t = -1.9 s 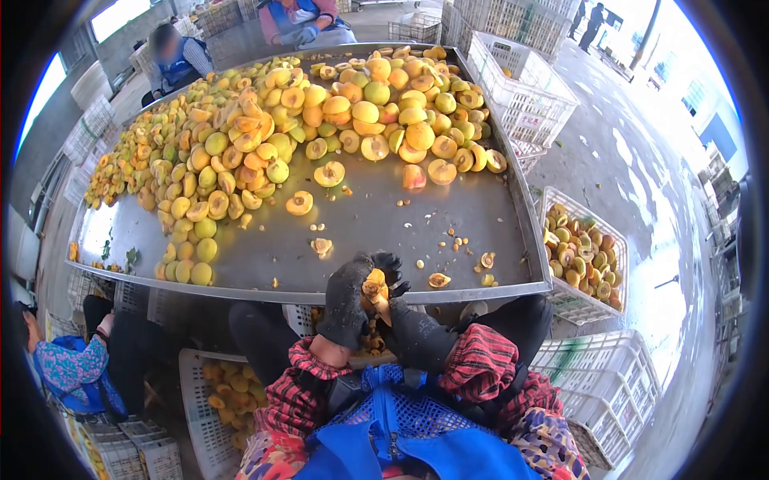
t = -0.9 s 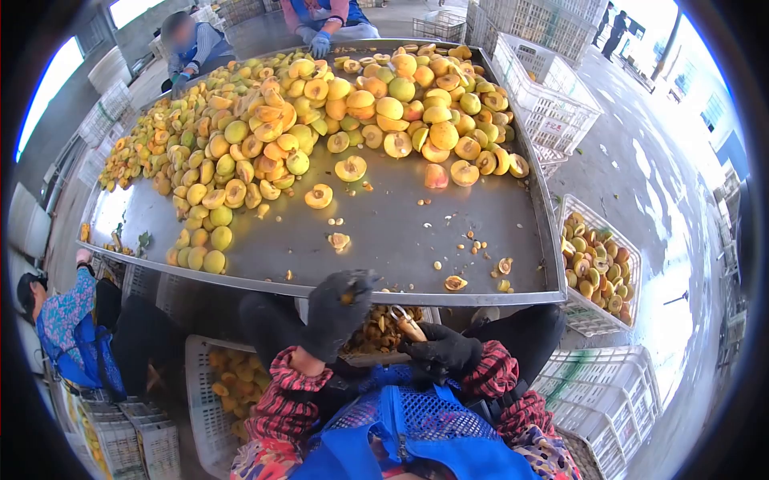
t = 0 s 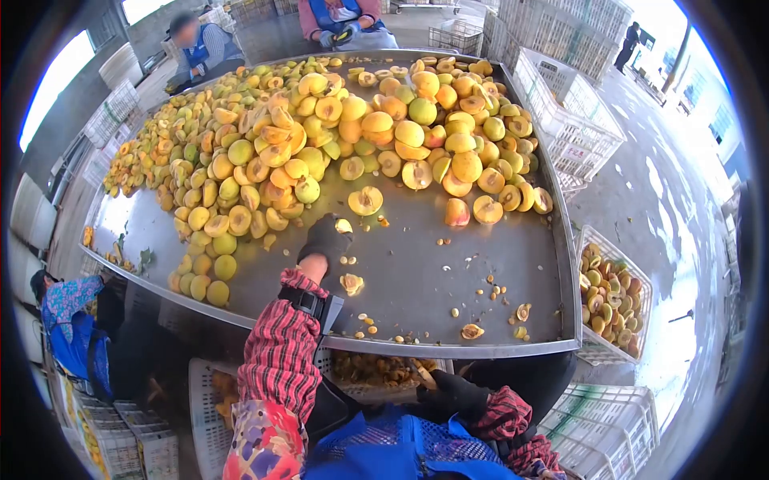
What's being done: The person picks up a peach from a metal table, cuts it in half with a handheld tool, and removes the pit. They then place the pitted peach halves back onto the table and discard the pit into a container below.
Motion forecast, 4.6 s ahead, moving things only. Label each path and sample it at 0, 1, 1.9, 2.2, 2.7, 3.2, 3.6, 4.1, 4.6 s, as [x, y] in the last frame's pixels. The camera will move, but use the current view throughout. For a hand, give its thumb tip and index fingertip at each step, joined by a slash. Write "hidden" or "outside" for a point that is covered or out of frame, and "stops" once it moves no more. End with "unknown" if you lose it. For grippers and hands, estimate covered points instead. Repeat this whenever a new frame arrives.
wooden-handled pitting tool: [424, 376] [407, 366] [393, 366] [388, 370] [381, 378] [396, 400] [413, 390] [415, 382] [440, 343]
yellow peach half: [342, 226] [392, 349] [384, 348] [379, 353] [383, 351] [368, 351] [238, 384] hidden hidden
yellow peach half: [365, 200] [365, 200] [365, 200] [365, 200] [365, 200] [365, 200] [365, 200] [365, 200] [373, 251]
left hand: [349, 233]/[340, 220] [368, 328]/[397, 316] [386, 337]/[399, 326] [384, 345]/[395, 334] [362, 328]/[399, 331] [386, 349]/[392, 334] [245, 369]/[243, 360] [318, 221]/[315, 201] [379, 249]/[380, 232]
right hand: [420, 394]/[417, 386] [398, 386]/[391, 366] [385, 390]/[384, 373] [383, 395]/[384, 374] [374, 401]/[375, 402] [401, 427]/[389, 419] [410, 413]/[405, 406] [417, 401]/[407, 395] [434, 363]/[426, 356]

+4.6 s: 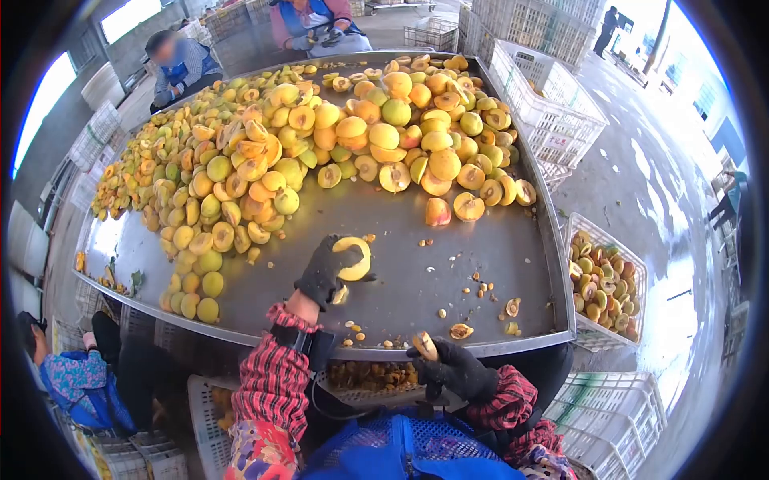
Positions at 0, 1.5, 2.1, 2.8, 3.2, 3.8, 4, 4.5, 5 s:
wooden-handled pitting tool: [425, 347] [377, 380] [368, 387] [399, 399] [391, 387] [406, 357] [394, 350] [394, 354] [389, 356]
yellow peach half: [352, 258] [373, 353] [370, 361] [231, 399] hidden hidden hidden hidden hidden
orange peach half: hidden hidden hidden hidden hidden [295, 224] [332, 288] [374, 338] [377, 342]
left hand: [358, 256]/[359, 238] [357, 341]/[363, 329] [359, 348]/[376, 332] [236, 385]/[234, 372] [252, 253]/[256, 234] [289, 215]/[304, 199] [301, 259]/[339, 247] [339, 309]/[382, 298] [346, 318]/[380, 304]
right hand: [420, 367]/[412, 360] [370, 409]/[374, 392] [362, 412]/[361, 404] [401, 424]/[398, 416] [391, 409]/[386, 402] [402, 380]/[394, 376] [389, 370]/[387, 368] [385, 382]/[385, 372] [388, 377]/[377, 341]

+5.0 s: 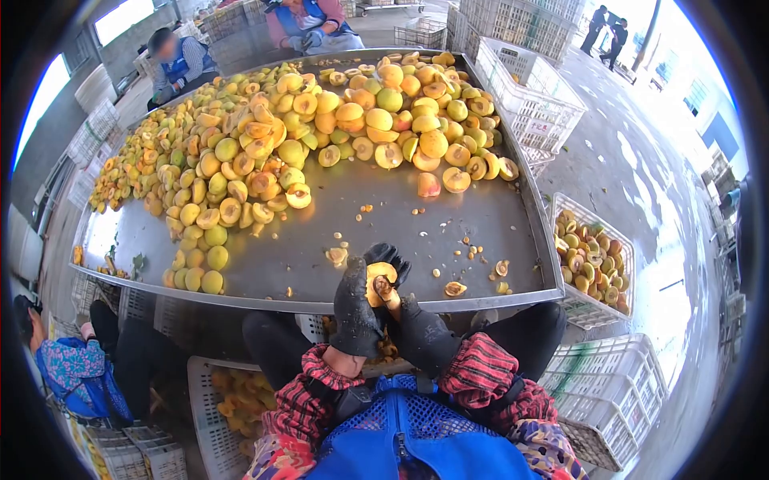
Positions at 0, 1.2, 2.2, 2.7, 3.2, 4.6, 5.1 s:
wooden-handled pitting tool: [390, 298] [409, 286] [418, 327] [422, 327] [420, 314] [394, 310] [382, 319]
yellow peach half: [298, 196] [298, 196] [298, 196] [298, 196] [321, 205] [378, 294] [384, 297]
left hand: [351, 259]/[381, 249] [394, 301]/[397, 276] [388, 342]/[391, 337] [316, 226]/[315, 234] [326, 199]/[319, 197] [368, 277]/[385, 274] [367, 278]/[385, 277]
right hand: [390, 321]/[379, 282] [403, 307]/[403, 288] [411, 348]/[415, 346] [414, 347]/[417, 345] [415, 331]/[416, 330] [398, 332]/[399, 314] [377, 342]/[378, 340]

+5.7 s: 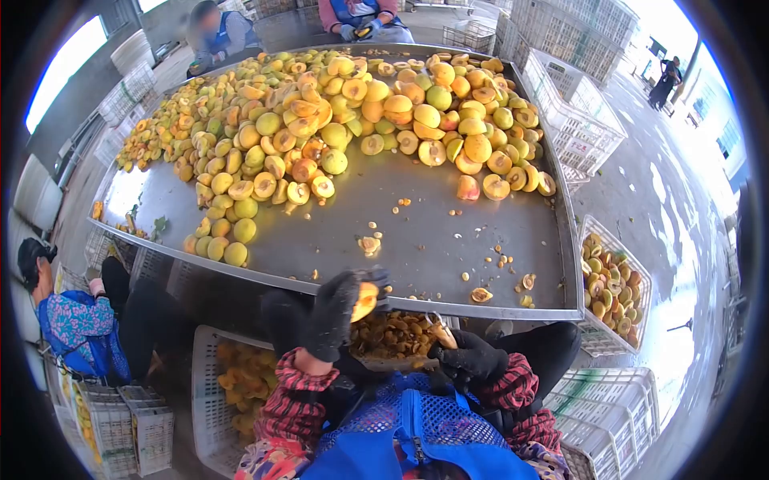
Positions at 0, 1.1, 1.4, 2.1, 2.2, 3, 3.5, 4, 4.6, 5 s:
wooden-handled pitting tool: [442, 332] [444, 311] [433, 289] [467, 275] [454, 277] [434, 302] [417, 308] [415, 311] [404, 316] [403, 319]
yellow peach half: [322, 187] [353, 202] [379, 250] [403, 298] [411, 308] [393, 290] [397, 295] [404, 297] [397, 297] [395, 298]
left hand: [350, 285]/[364, 282] [350, 201]/[352, 197] [372, 236]/[387, 224] [395, 276]/[410, 257] [403, 285]/[412, 261] [375, 258]/[410, 261] [370, 267]/[406, 256] [376, 269]/[411, 264] [390, 280]/[399, 276] [382, 273]/[397, 275]
right hand: [441, 356]/[432, 351] [440, 330]/[432, 323] [424, 309]/[420, 303] [444, 296]/[444, 283] [434, 298]/[436, 283] [421, 321]/[416, 307] [412, 334]/[415, 322] [406, 338]/[415, 300] [407, 341]/[411, 318] [406, 342]/[406, 317]

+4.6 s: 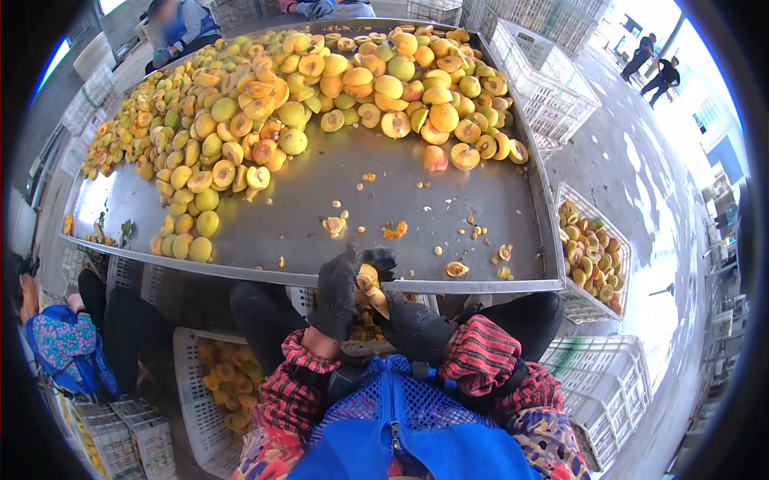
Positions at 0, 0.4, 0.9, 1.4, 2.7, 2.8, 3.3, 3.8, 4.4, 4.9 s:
wooden-handled pitting tool: [376, 299] [375, 302] [373, 299] [368, 301] [363, 289] [362, 289] [371, 295] [371, 304] [398, 324] [395, 324]
yellow peach half: [367, 278] [365, 280] [361, 277] [359, 281] [348, 269] [348, 268] [357, 272] [364, 279] [299, 299] hidden
left hand: [357, 262]/[367, 256] [348, 255]/[365, 255] [338, 248]/[372, 250] [339, 253]/[369, 257] [323, 246]/[354, 242] [323, 246]/[353, 242] [354, 251]/[379, 263] [352, 250]/[383, 263] [307, 293]/[309, 270] [215, 230]/[215, 228]
right hand: [382, 325]/[384, 300] [380, 327]/[378, 300] [377, 328]/[370, 294] [378, 327]/[378, 298] [373, 309]/[366, 284] [371, 310]/[369, 292] [383, 321]/[375, 306] [379, 336]/[370, 330] [396, 350]/[394, 346] [396, 347]/[398, 343]

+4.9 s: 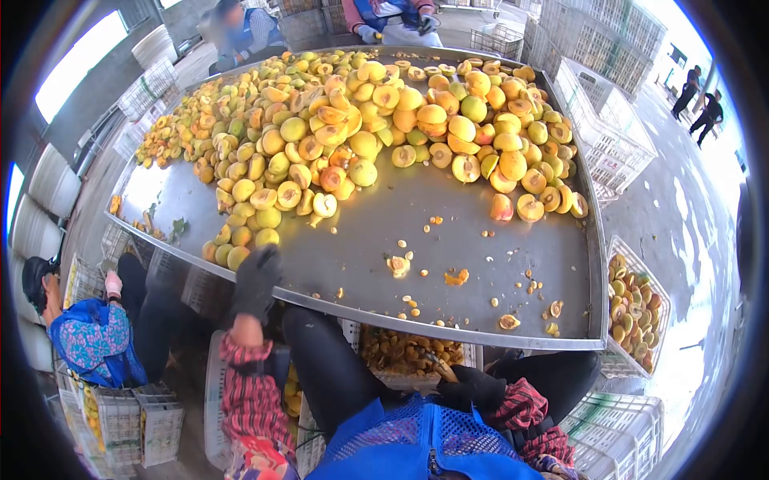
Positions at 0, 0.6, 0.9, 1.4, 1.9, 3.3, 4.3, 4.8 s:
wooden-handled pitting tool: [443, 368] [475, 347] [490, 305] [511, 319] [494, 318] [457, 339] [441, 332] [442, 338]
yellow peach half: [324, 204] [359, 219] [459, 309] [486, 321] [467, 325] [455, 321] [446, 313] [441, 316]
left hand: [279, 254]/[277, 251] [366, 225]/[358, 207] [462, 315]/[470, 285] [484, 321]/[493, 305] [463, 298]/[485, 291] [456, 309]/[463, 305] [432, 293]/[449, 283] [444, 303]/[453, 298]
right hand: [441, 391]/[441, 386] [469, 369]/[463, 363] [469, 336]/[474, 303] [482, 343]/[488, 315] [479, 339]/[476, 320] [456, 366]/[457, 347] [429, 357]/[431, 335] [440, 361]/[436, 341]

